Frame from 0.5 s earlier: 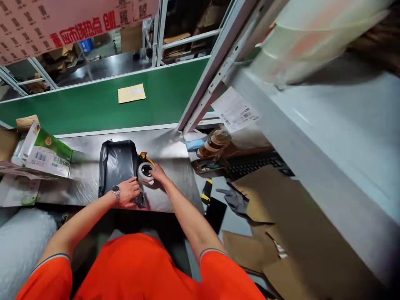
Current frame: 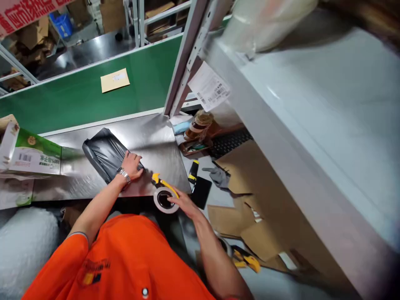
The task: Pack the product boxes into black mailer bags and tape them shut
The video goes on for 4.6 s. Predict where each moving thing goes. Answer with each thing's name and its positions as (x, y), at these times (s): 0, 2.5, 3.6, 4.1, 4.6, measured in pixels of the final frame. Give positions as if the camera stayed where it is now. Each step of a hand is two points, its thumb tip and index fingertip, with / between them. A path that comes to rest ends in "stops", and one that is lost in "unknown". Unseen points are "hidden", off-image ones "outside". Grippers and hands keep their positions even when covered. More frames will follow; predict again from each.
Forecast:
black mailer bag package: (109, 155) (107, 179) (107, 179) (108, 179) (118, 164)
yellow tape dispenser: (165, 195) (151, 250) (155, 208) (153, 200) (158, 190)
left hand: (142, 168)/(141, 159) (121, 210)/(126, 218) (83, 135)/(86, 139) (81, 164)/(88, 163) (89, 142)/(89, 147)
right hand: (166, 198)/(162, 184) (151, 258)/(160, 233) (168, 222)/(165, 202) (156, 208)/(154, 193) (160, 193)/(158, 182)

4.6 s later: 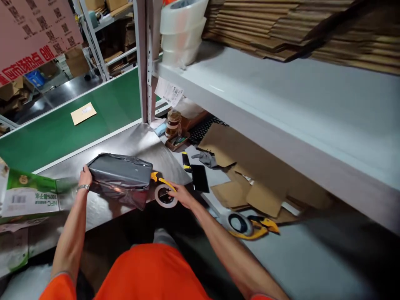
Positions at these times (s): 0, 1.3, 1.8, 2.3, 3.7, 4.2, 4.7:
black mailer bag package: (120, 177) (115, 183) (124, 194) (124, 193) hidden (128, 196) (117, 149)
yellow tape dispenser: (165, 192) hidden (140, 252) (100, 258) (158, 195) (158, 188) (148, 167)
left hand: (86, 164)/(86, 171) (97, 196)/(93, 192) (115, 218)/(114, 228) (118, 220)/(115, 223) unknown

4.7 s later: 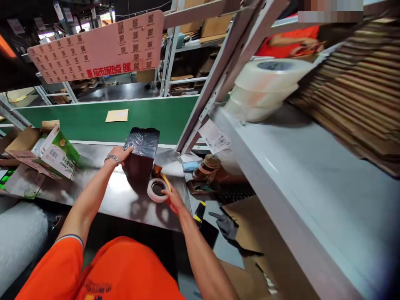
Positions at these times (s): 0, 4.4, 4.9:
black mailer bag package: (141, 156) (73, 197) (73, 197)
left hand: (132, 146)/(126, 157) (94, 194)/(92, 182) (96, 193)/(93, 181)

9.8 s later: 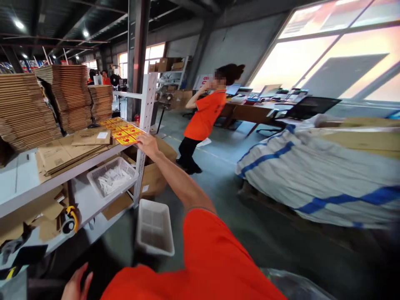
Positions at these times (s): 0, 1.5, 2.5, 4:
red and yellow fragile sticker sheet: (129, 133) (88, 245) (82, 295) outside
right hand: (138, 143)/(136, 144) (102, 247)/(105, 220) (74, 278)/(76, 280) unknown

